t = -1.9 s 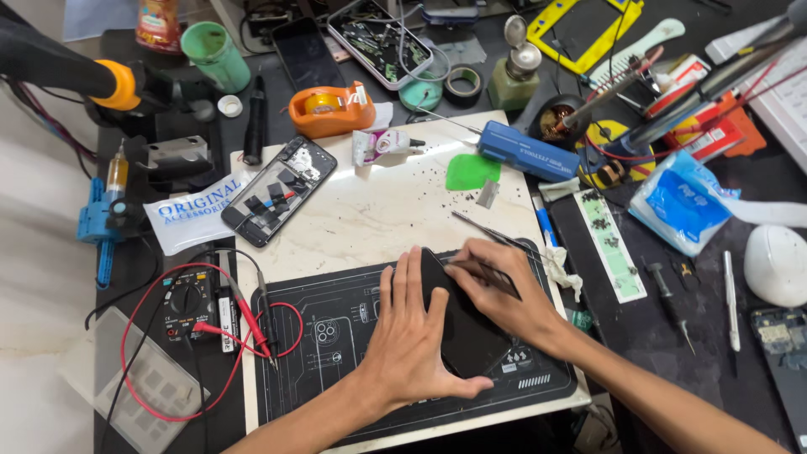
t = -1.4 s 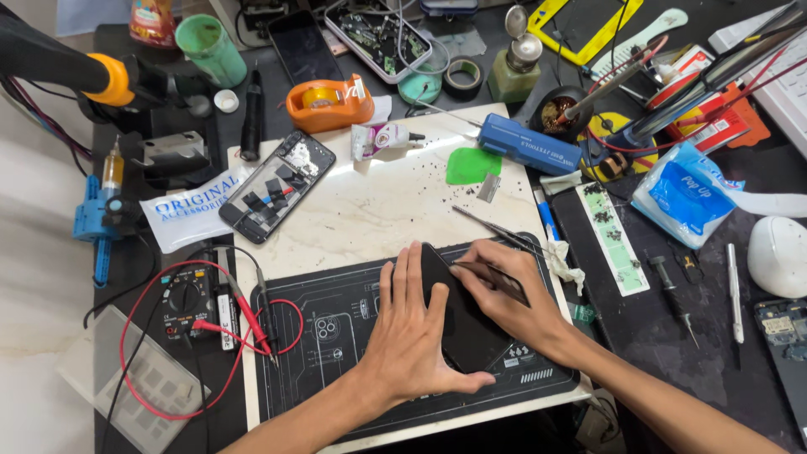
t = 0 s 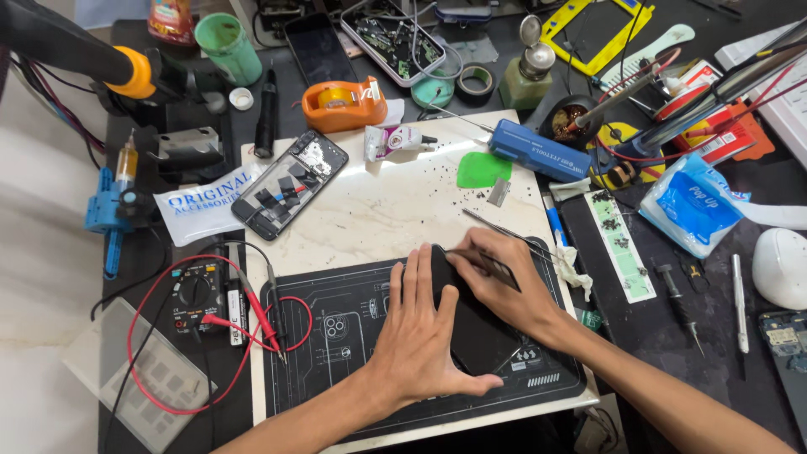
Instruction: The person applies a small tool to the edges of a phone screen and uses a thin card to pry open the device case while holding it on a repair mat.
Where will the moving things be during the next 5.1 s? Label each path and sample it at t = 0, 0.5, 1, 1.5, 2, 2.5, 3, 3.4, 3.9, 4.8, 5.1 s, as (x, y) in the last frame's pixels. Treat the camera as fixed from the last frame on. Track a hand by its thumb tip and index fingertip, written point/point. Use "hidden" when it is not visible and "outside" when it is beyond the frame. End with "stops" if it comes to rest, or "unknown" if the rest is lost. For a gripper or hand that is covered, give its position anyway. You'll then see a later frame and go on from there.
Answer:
thin black pry card: (487, 265) (477, 268) (489, 272) (482, 256) (545, 319) (531, 308) (564, 338) (573, 354) (570, 303) (587, 325) (576, 332)
right hand: (452, 260)/(465, 260) (451, 260)/(462, 260) (456, 265)/(472, 267) (447, 252)/(457, 253) (500, 311)/(513, 318) (490, 299)/(496, 299) (516, 323)/(524, 328) (527, 336)/(531, 338) (513, 294)/(519, 297) (530, 323)/(534, 320) (525, 328)/(528, 322)

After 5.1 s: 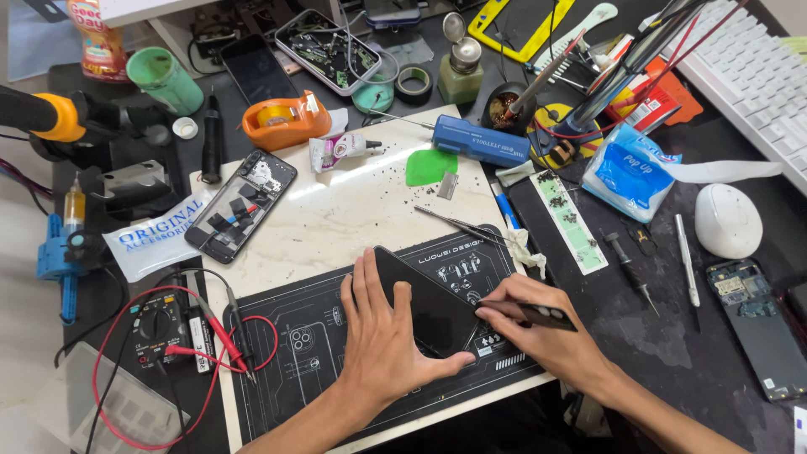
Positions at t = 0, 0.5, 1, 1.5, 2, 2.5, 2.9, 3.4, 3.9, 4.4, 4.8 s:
thin black pry card: (531, 313) (527, 319) (511, 311) (434, 264) (457, 273) (489, 294) (424, 255) (429, 252) (436, 260) (441, 256) (445, 250)
left hand: (469, 360)/(402, 290) (468, 360)/(400, 291) (467, 360)/(400, 291) (468, 362)/(398, 286) (468, 360)/(397, 289) (465, 364)/(399, 293) (466, 364)/(395, 292) (468, 363)/(395, 290) (467, 365)/(397, 288) (469, 369)/(396, 282) (420, 314)/(366, 259)
right hand: (483, 316)/(486, 310) (480, 315)/(482, 308) (466, 306)/(466, 298) (399, 261)/(405, 257) (420, 278)/(425, 274) (447, 295)/(454, 294) (389, 258)/(402, 256) (393, 261)/(404, 256) (400, 264)/(409, 260) stops

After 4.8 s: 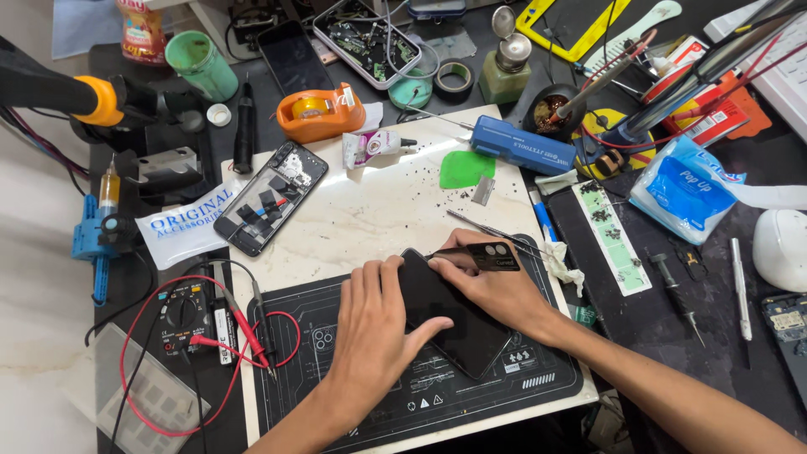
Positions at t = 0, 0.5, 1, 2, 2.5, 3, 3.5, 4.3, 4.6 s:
thin black pry card: (479, 257) (508, 300) (495, 291) (505, 295) (460, 258) (480, 271) (527, 304) (468, 261) (515, 296)
right hand: (435, 266)/(444, 266) (472, 299)/(483, 305) (454, 283)/(466, 286) (463, 291)/(473, 291) (425, 260)/(437, 259) (444, 277)/(454, 276) (480, 306)/(491, 308) (433, 265)/(442, 264) (470, 296)/(479, 299)

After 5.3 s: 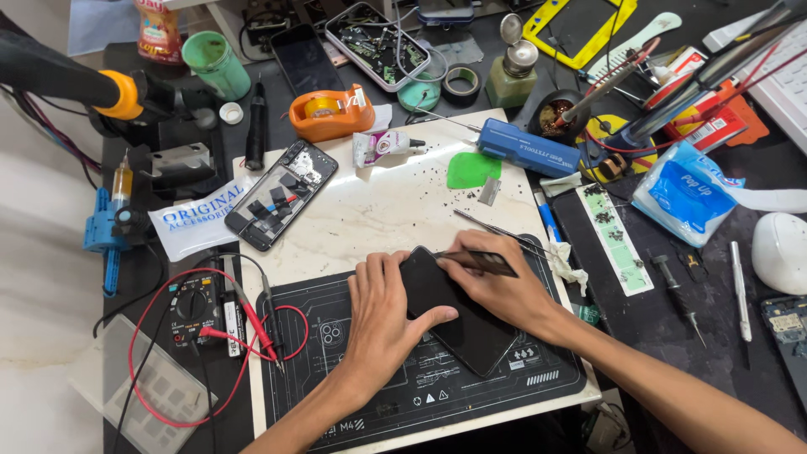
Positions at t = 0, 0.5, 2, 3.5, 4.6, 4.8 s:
black smartphone: (454, 310) (453, 312) (450, 314) (424, 307) (418, 306) (417, 306)
thin black pry card: (479, 261) (472, 260) (541, 292) (566, 296) (541, 280) (536, 279)
left hand: (458, 315)/(405, 256) (455, 315)/(404, 255) (456, 315)/(407, 256) (478, 324)/(453, 251) (471, 307)/(433, 251) (470, 307)/(434, 250)
right hand: (443, 267)/(452, 265) (437, 264)/(448, 262) (488, 288)/(494, 288) (511, 288)/(510, 283) (489, 286)/(493, 284) (488, 284)/(492, 283)

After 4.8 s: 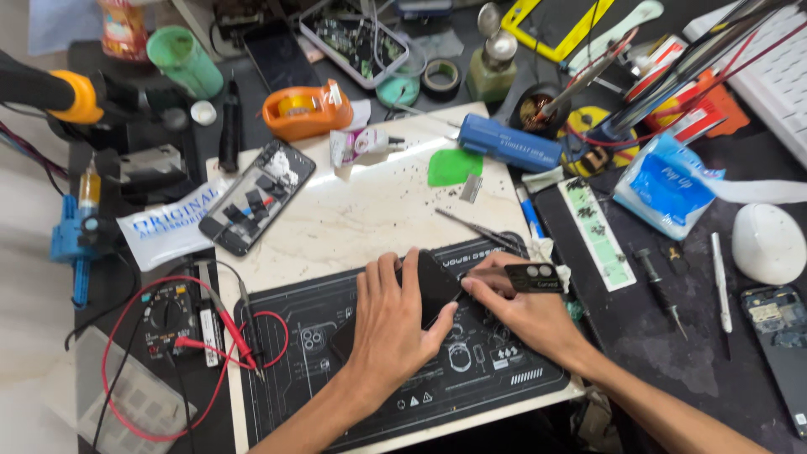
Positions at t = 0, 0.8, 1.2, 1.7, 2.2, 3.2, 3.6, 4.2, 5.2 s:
thin black pry card: (516, 279) (504, 291) (502, 288) (500, 287) (499, 283) (508, 284) (506, 279) (508, 283) (513, 276)
right hand: (467, 284)/(472, 283) (459, 287)/(461, 284) (455, 283)/(456, 278) (456, 282)/(459, 280) (455, 282)/(458, 281) (460, 284)/(464, 285) (460, 282)/(463, 284) (461, 284)/(464, 284) (465, 283)/(470, 287)

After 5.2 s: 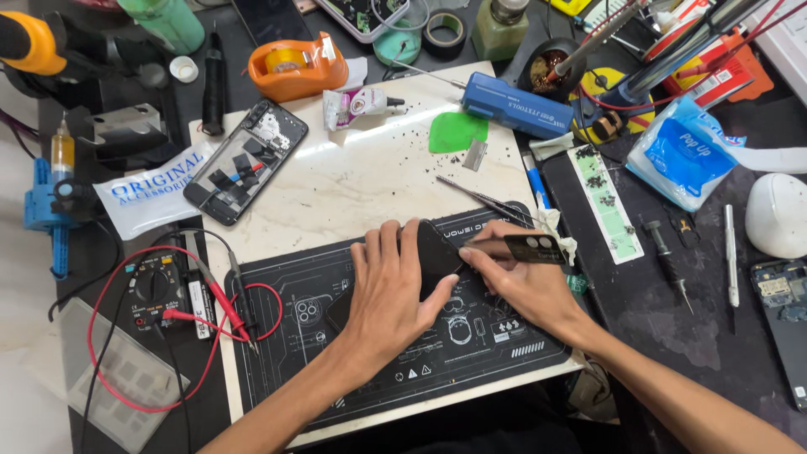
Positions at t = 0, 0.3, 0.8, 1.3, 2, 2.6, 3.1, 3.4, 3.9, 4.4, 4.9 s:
thin black pry card: (517, 248) (511, 244) (506, 255) (513, 253) (514, 247) (509, 254) (508, 249) (507, 250) (498, 245) (498, 233) (537, 247)
right hand: (466, 255)/(471, 259) (464, 253)/(469, 254) (460, 256)/(466, 258) (464, 255)/(470, 259) (464, 254)/(469, 259) (460, 255)/(467, 260) (462, 254)/(470, 261) (460, 253)/(465, 256) (454, 248)/(455, 248) (449, 238)/(452, 236) (482, 254)/(473, 244)

